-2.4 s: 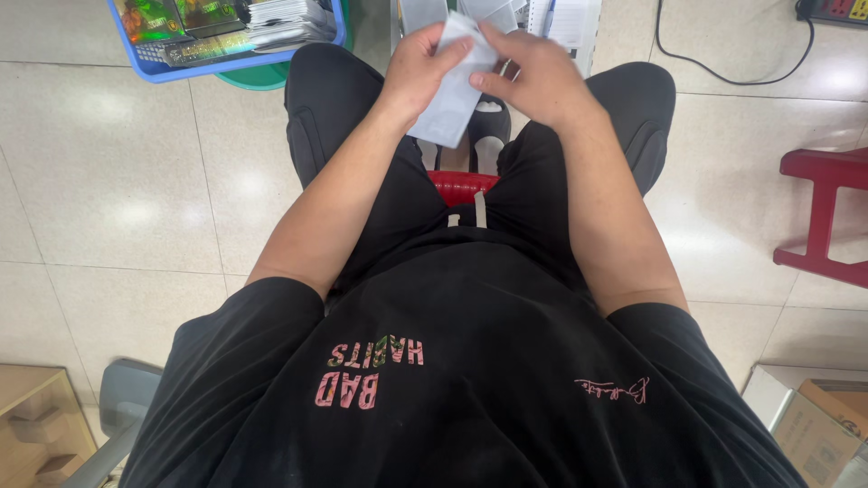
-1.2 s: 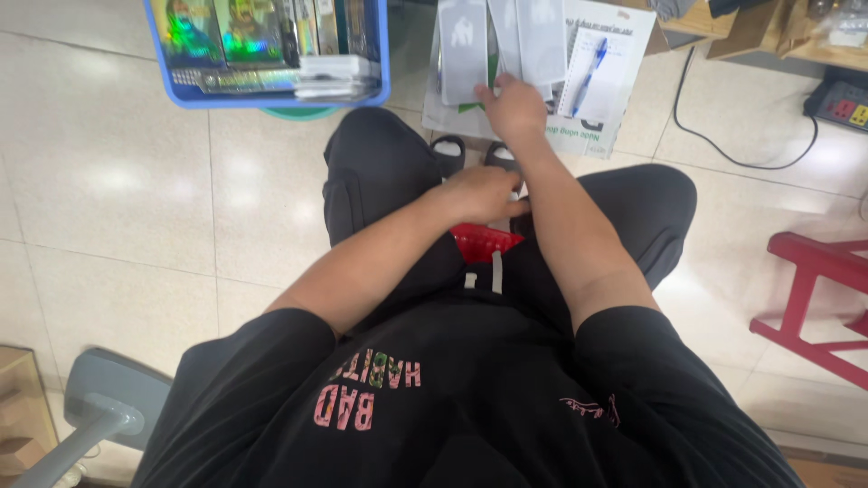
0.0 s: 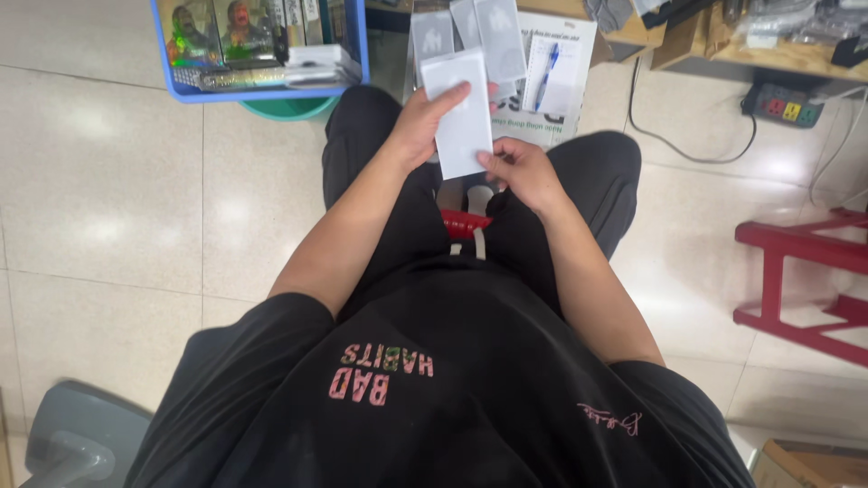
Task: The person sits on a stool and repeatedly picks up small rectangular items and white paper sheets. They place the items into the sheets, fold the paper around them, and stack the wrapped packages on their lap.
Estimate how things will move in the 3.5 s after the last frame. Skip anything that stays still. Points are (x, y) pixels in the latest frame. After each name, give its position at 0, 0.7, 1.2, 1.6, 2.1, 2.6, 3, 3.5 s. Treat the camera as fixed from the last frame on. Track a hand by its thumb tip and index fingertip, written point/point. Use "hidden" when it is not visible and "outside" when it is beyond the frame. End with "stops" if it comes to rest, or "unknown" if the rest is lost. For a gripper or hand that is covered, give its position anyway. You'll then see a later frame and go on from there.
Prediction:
white paper sleeve: (460, 115) (469, 209) (460, 199) (453, 259) (461, 282) (459, 224) (454, 291) (459, 297)
translucent printed plastic sleeve: hidden (526, 178) (533, 244) (488, 285) (489, 323) (525, 282) (479, 341) (482, 358)
black glass screen protector: hidden (526, 180) (533, 244) (488, 285) (489, 323) (525, 282) (479, 339) (484, 356)
left hand: (472, 94)/(485, 85) (500, 230)/(506, 222) (465, 216)/(487, 210) (479, 298)/(516, 285) (485, 361)/(511, 330) (491, 315)/(467, 242) (480, 341)/(540, 333) (495, 391)/(518, 344)
right hand: (480, 161)/(486, 171) (558, 150)/(566, 154) (601, 202)/(609, 197) (521, 243)/(524, 238) (536, 301)/(544, 290) (566, 278)/(558, 268) (527, 306)/(537, 292) (545, 338)/(537, 324)

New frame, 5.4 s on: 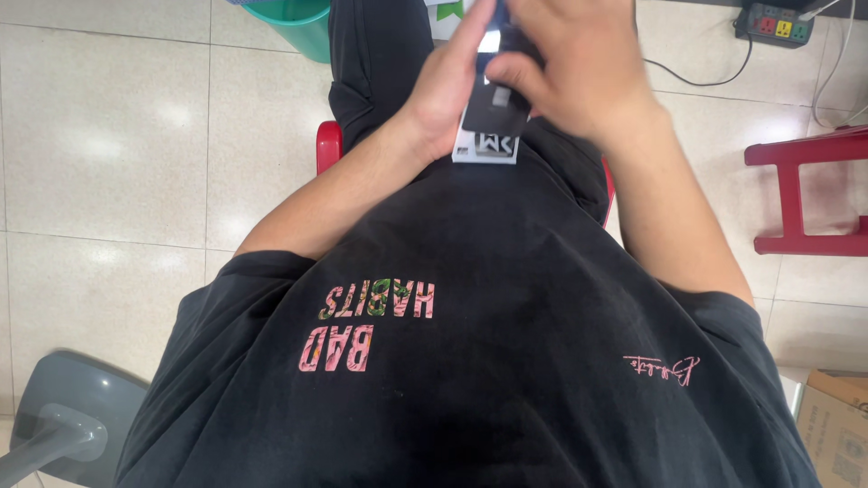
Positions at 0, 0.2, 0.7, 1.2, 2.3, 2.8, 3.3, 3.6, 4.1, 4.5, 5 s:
white paper sleeve: (468, 142) (464, 133) hidden hidden (480, 130) (488, 61) (525, 51) (521, 140) (455, 92) (503, 144) (468, 41)
translucent printed plastic sleeve: (494, 141) (473, 129) hidden hidden (490, 128) (500, 128) (531, 36) (501, 140) (470, 80) (496, 144) (502, 53)
black glass screen protector: (499, 79) (475, 61) (441, 21) (464, 20) (494, 38) (536, 32) (552, 14) (522, 62) outside (533, 45) outside
left hand: (501, 2)/(528, 64) outside/(487, 10) unknown
right hand: (481, 65)/(512, 14) (459, 129)/(466, 9) (476, 126)/(471, 23) (449, 143)/(433, 25) (480, 80)/outside outside/(598, 0) outside (520, 56)/outside (474, 146)/(471, 27) (522, 53)/outside outside

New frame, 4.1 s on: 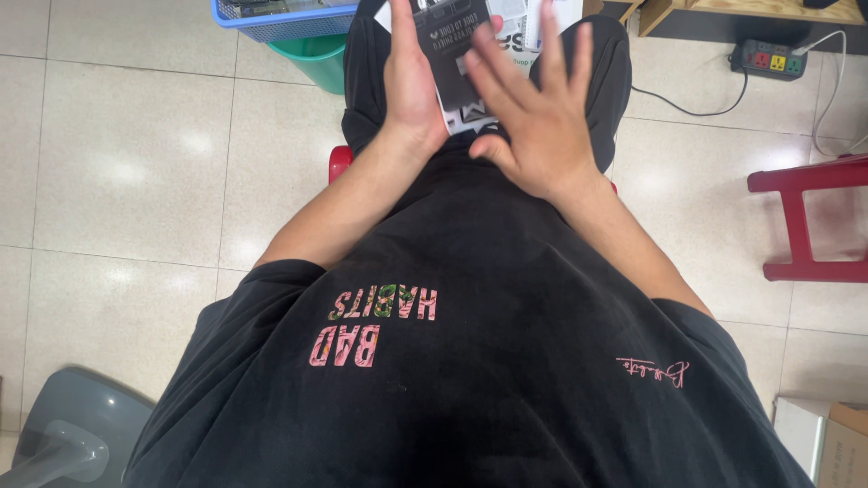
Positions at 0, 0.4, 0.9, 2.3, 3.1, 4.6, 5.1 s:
white paper sleeve: (454, 122) (499, 168) (466, 77) (483, 98) (482, 111) (491, 86) (488, 57)
translucent printed plastic sleeve: (468, 111) (492, 168) (498, 88) (532, 100) (526, 119) (522, 95) (509, 103)
black glass screen protector: (454, 41) (524, 80) (652, 26) (696, 72) (638, 89) (542, 82) (608, 40)
left hand: (395, 2)/(480, 16) (496, 48)/(539, 90) (498, 84)/(500, 55) (498, 128)/(507, 90) (505, 141)/(507, 104) (518, 103)/(520, 82) (518, 78)/(515, 62)
right hand: (471, 170)/(468, 64) (513, 87)/outside outside (762, 73)/(762, 70) (684, 88)/(691, 88) (533, 102)/(544, 108) (530, 112)/(532, 95)

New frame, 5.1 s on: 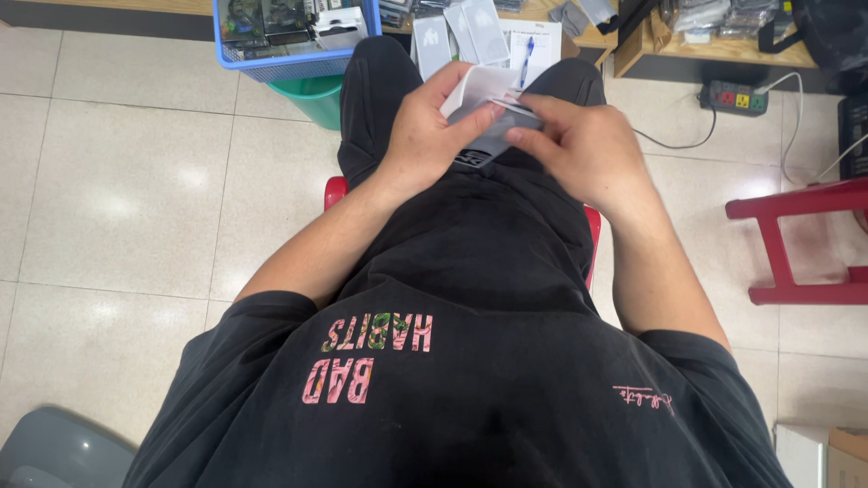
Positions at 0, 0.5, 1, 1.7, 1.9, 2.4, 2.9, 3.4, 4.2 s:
white paper sleeve: (475, 92) (474, 97) (485, 109) (491, 107) (486, 102) (485, 79) (472, 77) (468, 65) (472, 73)
translucent printed plastic sleeve: (495, 133) (656, 27) (612, 20) (575, 40) (586, 18) (563, 9) (560, 10) (559, 7) (530, 31)
black glass screen protector: (582, 78) (659, 27) (612, 20) (575, 40) (586, 18) (563, 9) (560, 10) (559, 7) (530, 31)
left hand: (503, 110)/(500, 97) (500, 110)/(502, 104) (514, 107)/(517, 108) (516, 97)/(491, 115) (507, 71)/(497, 91) (498, 53)/(495, 66) (479, 27)/(491, 39) (477, 18)/(485, 23) (492, 46)/(477, 72)
right hand: (515, 141)/(517, 126) (744, 23)/(730, 51) (691, 11)/(667, 35) (640, 15)/(632, 35) outside/(639, 21) outside/(610, 8) outside/(599, 5) outside/(598, 2) (558, 15)/(558, 29)

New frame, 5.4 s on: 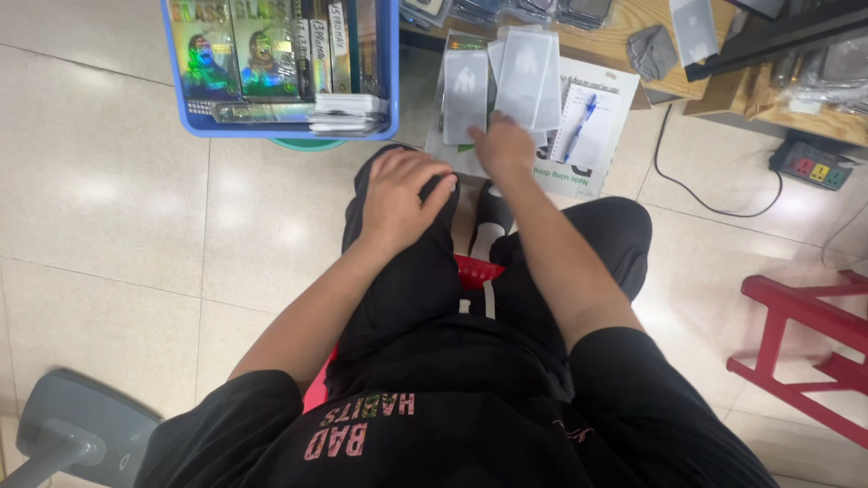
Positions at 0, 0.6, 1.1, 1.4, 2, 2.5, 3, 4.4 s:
white paper sleeve: (465, 96) (462, 103) (460, 100) (464, 108) (473, 118) (466, 232) (492, 265) (484, 284)
left hand: (453, 187)/(451, 178) (458, 184)/(453, 181) (456, 181)/(449, 182) (456, 180)/(447, 181) (447, 163)/(429, 143) (509, 205)/(509, 196) (535, 273)/(536, 268) (532, 254)/(537, 254)
right hand: (474, 130)/(500, 124) (472, 151)/(494, 152) (461, 138)/(480, 151) (468, 148)/(474, 153) (484, 168)/(475, 168) (496, 251)/(502, 231) (539, 214)/(538, 216) (552, 217)/(572, 208)

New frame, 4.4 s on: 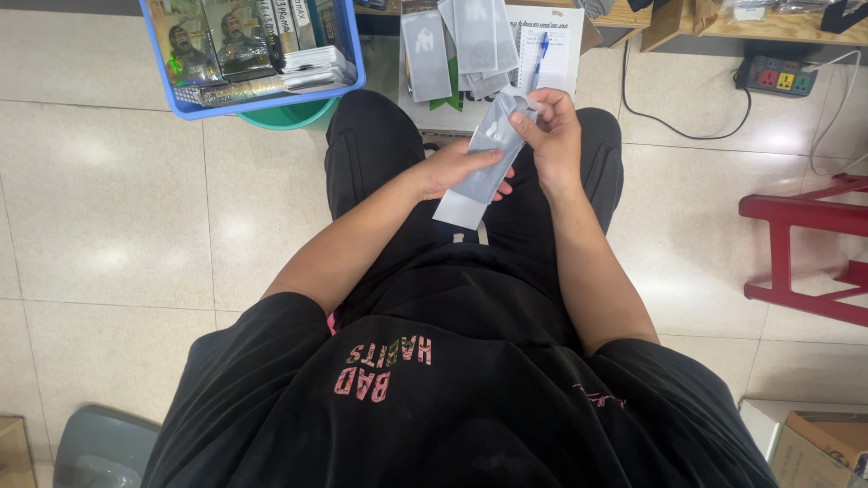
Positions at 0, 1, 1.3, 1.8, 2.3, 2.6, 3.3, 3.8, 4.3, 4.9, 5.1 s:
white paper sleeve: (465, 197) (443, 193) (444, 192) (457, 130) (463, 196) (470, 197) (469, 147) (456, 131) (464, 161) (472, 196) (469, 191)
translucent printed plastic sleeve: (495, 145) (487, 151) (493, 148) (469, 106) (484, 176) (501, 183) (469, 129) (450, 119) (467, 147) (489, 180) (493, 176)
black glass screen protector: (495, 149) (488, 151) (556, 105) (538, 121) (488, 151) (492, 144) (439, 104) (418, 103) (434, 101) (472, 133) (504, 125)
left hand: (505, 160)/(512, 168) (495, 167)/(501, 164) (489, 161)/(498, 169) (467, 122)/(478, 108) (493, 143)/(503, 146) (479, 119)/(508, 132) (413, 91)/(452, 96) (377, 91)/(426, 86) (401, 94)/(452, 94) (452, 105)/(468, 111) (488, 127)/(509, 126)
right hand: (516, 121)/(533, 109) (521, 126)/(525, 120) (607, 84)/(609, 88) (582, 103)/(592, 88) (516, 115)/(517, 109) (506, 134)/(520, 93) (430, 225)/(432, 158) (426, 213)/(428, 148) (426, 176)/(430, 115) (467, 133)/(492, 66) (501, 114)/(532, 62)

